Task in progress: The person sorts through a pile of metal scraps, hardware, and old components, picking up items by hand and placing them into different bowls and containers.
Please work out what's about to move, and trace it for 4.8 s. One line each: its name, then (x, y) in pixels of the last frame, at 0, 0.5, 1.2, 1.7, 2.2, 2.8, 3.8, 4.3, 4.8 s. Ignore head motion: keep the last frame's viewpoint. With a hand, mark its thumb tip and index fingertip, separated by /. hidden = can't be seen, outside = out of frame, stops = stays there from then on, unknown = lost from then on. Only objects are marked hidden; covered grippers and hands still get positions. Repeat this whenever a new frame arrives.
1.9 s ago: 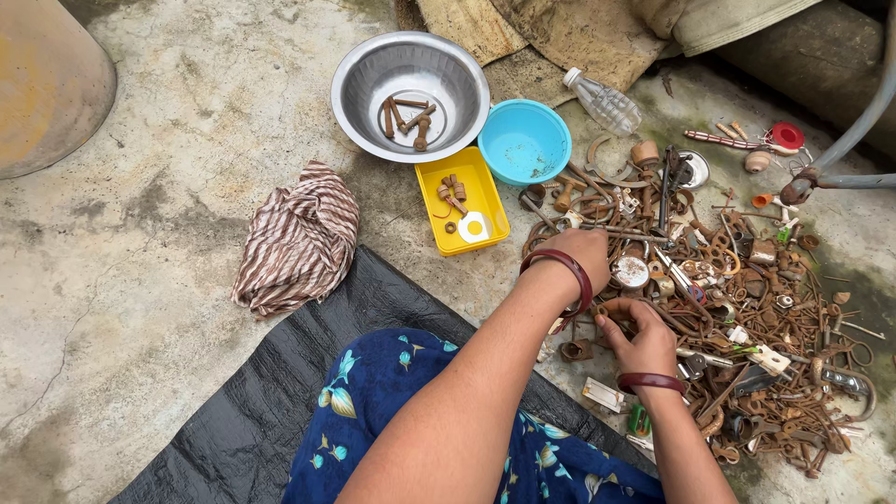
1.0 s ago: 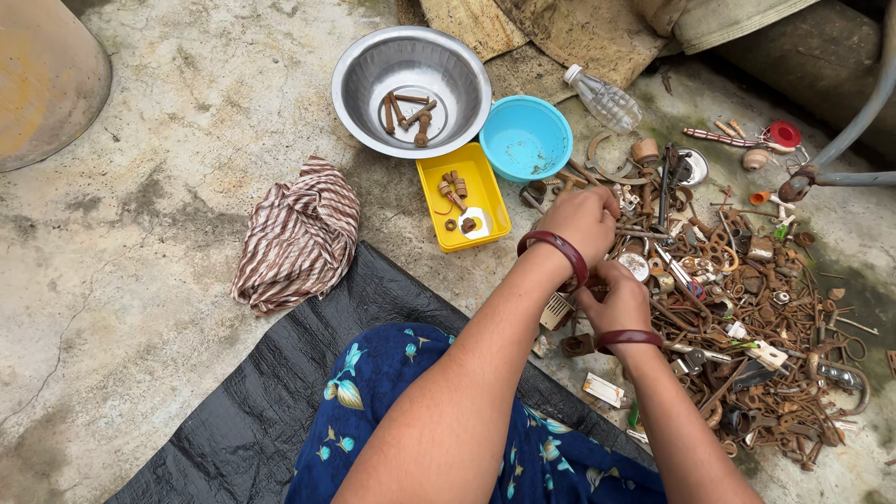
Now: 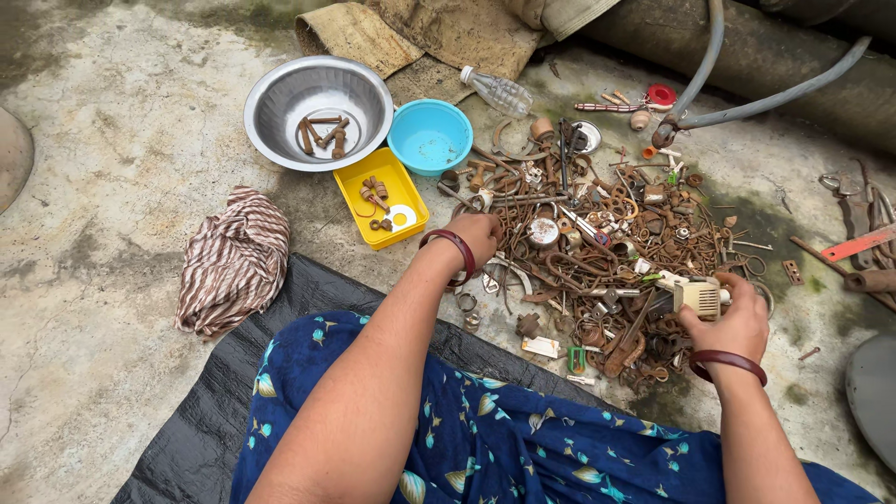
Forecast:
beige slotted plastic component: (696, 298) (700, 306) (685, 314) stops
left hand: (491, 239)/(497, 238) (484, 247)/(490, 245) (495, 250)/(499, 248) (483, 195)/(487, 191) (403, 169)/(406, 163) (384, 169)/(386, 169) (515, 291)/(522, 282) (498, 321)/(519, 304) (496, 290)/(500, 285)
right hand: (686, 309)/(722, 276) (685, 308)/(718, 281) (571, 333)/(571, 325) (534, 303)/(536, 301) (429, 225)/(425, 225) (443, 238)/(441, 231) (578, 302)/(583, 279) (619, 286)/(613, 289) (595, 297)/(589, 277)

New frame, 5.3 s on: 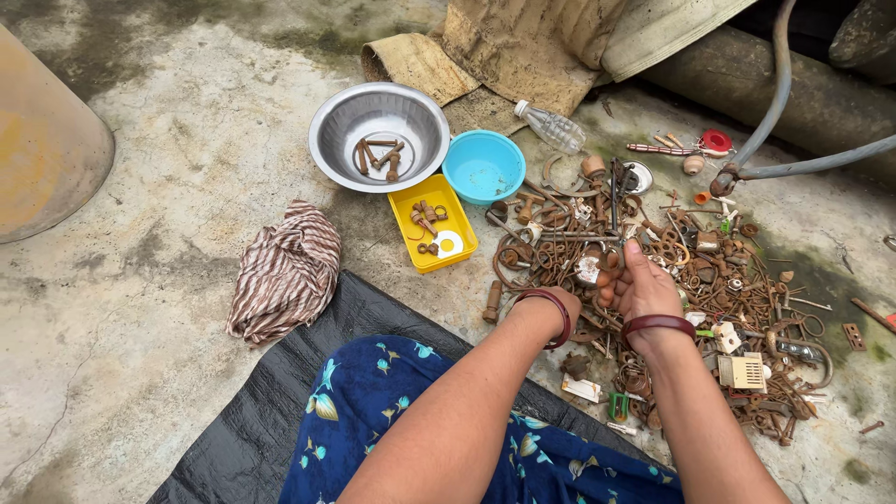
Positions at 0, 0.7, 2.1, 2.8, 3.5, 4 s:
small white square piece: (588, 269) (599, 295) (764, 367) (632, 323) (685, 345) (666, 343)
left hand: (553, 331)/(556, 322) (591, 303)/(608, 288) (749, 357)/(742, 351) (624, 331)/(632, 307) (666, 347)/(658, 316) (658, 352)/(654, 331)
right hand: (631, 246)/(611, 264) (673, 294)/(662, 271) outside (688, 369)/(688, 341) (675, 363)/(684, 336) (671, 367)/(674, 334)

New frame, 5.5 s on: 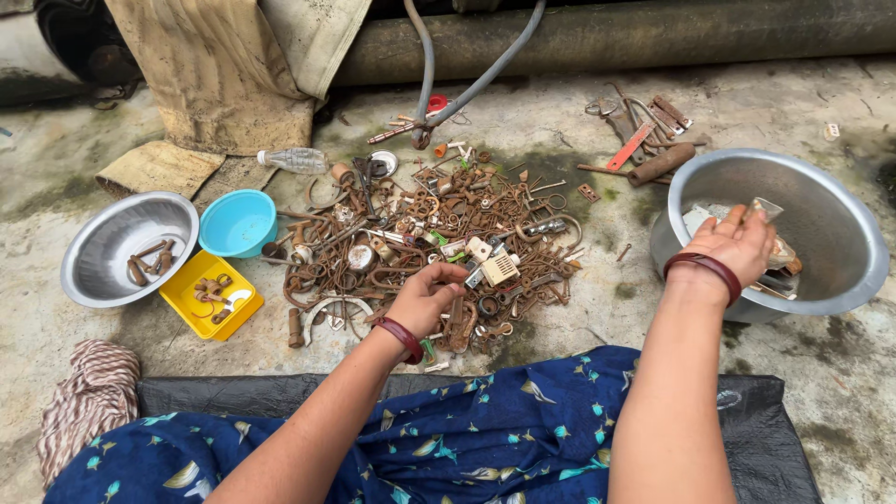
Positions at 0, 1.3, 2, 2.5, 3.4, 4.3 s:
beige slotted plastic component: (498, 267) (473, 270) (479, 260) (514, 271) stops
left hand: (457, 288)/(464, 278) (362, 316)/(364, 303) (360, 305)/(361, 292) (369, 307)/(372, 298) (388, 303)/(394, 271) (381, 308)/(376, 264)
right hand: (762, 216)/(772, 214) (473, 289)/(485, 244) (488, 275)/(501, 235) (414, 319)/(392, 279) (441, 291)/(436, 292) (496, 235)/(493, 229)

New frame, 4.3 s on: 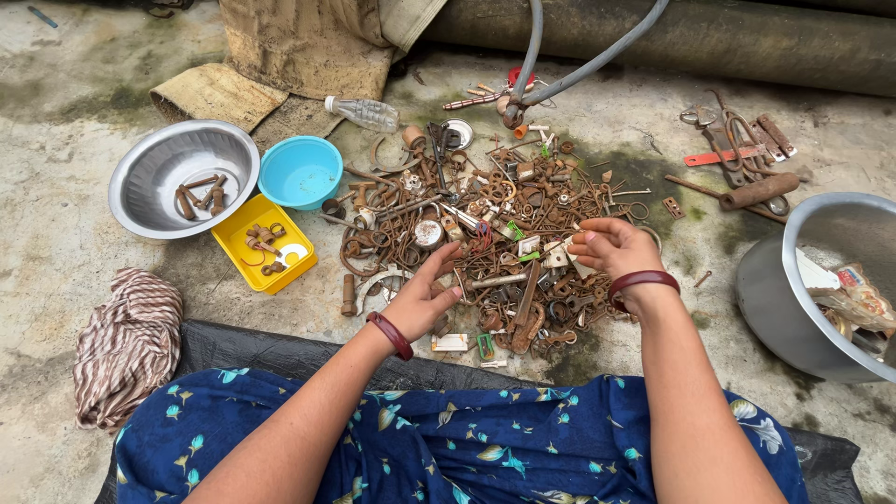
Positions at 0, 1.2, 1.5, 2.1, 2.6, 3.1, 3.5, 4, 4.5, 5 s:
green plastic piece: hidden (494, 249) (494, 249) (490, 262) (453, 304) stops
left hand: (459, 294)/(458, 244) (437, 270)/(433, 237) (431, 270)/(427, 237) (431, 271)/(429, 242) (426, 270)/(426, 243) (432, 271)/(433, 247) (431, 271)/(435, 253) stops
right hand: (590, 235)/(583, 228) (493, 310)/(501, 261) (435, 333)/(425, 298) (488, 281)/(501, 238) (455, 295)/(453, 273) (488, 285)/(483, 265) (532, 263)/(528, 256) (488, 273)/(480, 248) (485, 280)/(485, 264) (500, 273)/(499, 261)

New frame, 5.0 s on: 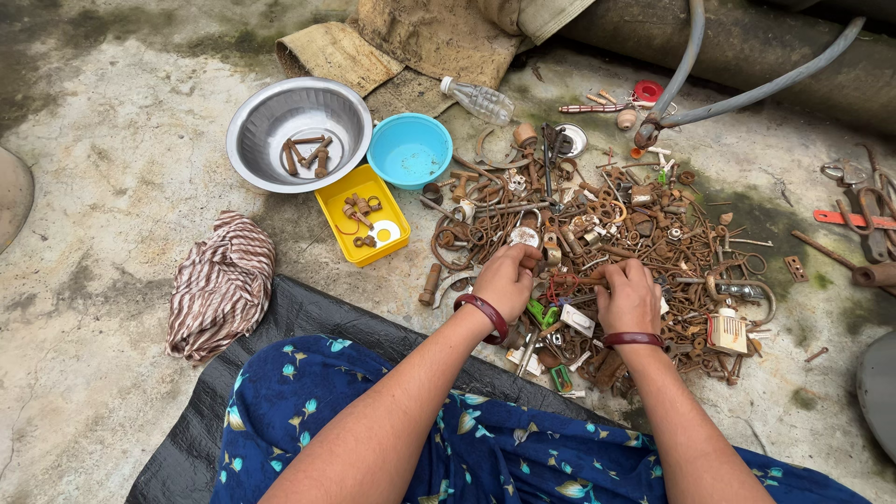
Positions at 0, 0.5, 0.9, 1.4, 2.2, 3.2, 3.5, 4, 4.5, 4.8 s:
white socket plate: hidden hidden hidden hidden hidden (570, 193) (654, 237) (696, 285) (834, 285) outside
thick rusty bolt: hidden hidden (287, 161) (321, 167) (315, 161) stops
small rusty bolt: hidden (598, 241) (366, 186) (332, 166) stops
left hand: (525, 272)/(534, 259) (486, 199)/(484, 172) (278, 177)/(262, 160) (302, 174)/(286, 164) (358, 157)/(363, 142) (452, 211)/(459, 204) (466, 225)/(475, 220) (528, 268)/(543, 241) (592, 297)/(610, 271) (681, 325)/(705, 294)
right hand: (595, 290)/(596, 277) (585, 246)/(590, 240) (374, 186)/(367, 186) (336, 179)/(328, 172) (416, 163)/(411, 154) (573, 205)/(584, 197) (655, 251)/(671, 245) (710, 293)/(716, 290) (845, 300)/(828, 300) outside

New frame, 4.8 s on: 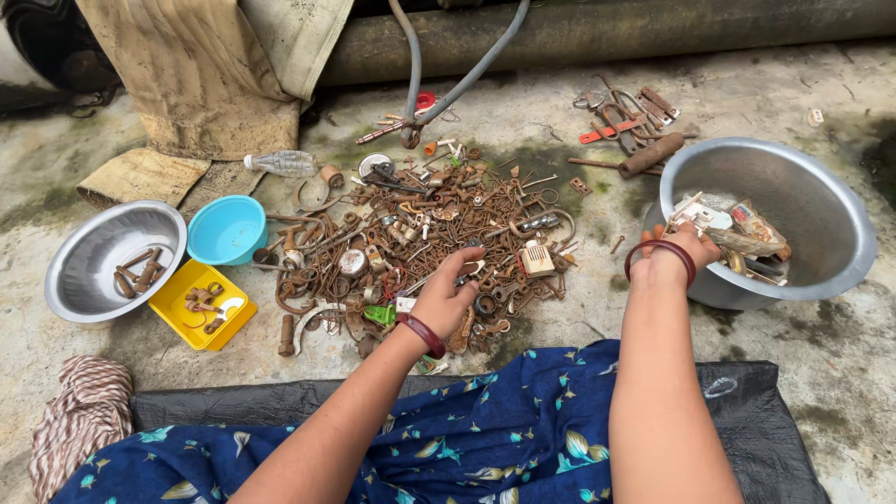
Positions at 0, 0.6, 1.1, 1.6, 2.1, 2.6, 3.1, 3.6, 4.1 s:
beige slotted plastic component: (538, 259) (533, 258) (530, 258) (515, 263) (393, 225) stops
white socket plate: (686, 210) (715, 209) (685, 197) stops
green plastic piece: (379, 315) (379, 315) (379, 315) (379, 315) (379, 315) (379, 315) (379, 315) (431, 286) (429, 302)
left hand: (475, 285)/(482, 252) (594, 250)/(603, 216) (422, 271)/(429, 242) (322, 307)/(331, 281) (347, 303)/(353, 276) (347, 293)/(353, 269) (334, 283)/(337, 262) (330, 288)/(340, 273) (334, 288)/(345, 273)
right hand: (690, 226)/(696, 229) (718, 226)/(726, 221) (530, 255)/(545, 234) (520, 271)/(540, 257) (474, 271)/(475, 244) (475, 279)/(482, 260) (376, 337)/(356, 293) (420, 297)/(429, 277) (438, 297)/(441, 281)

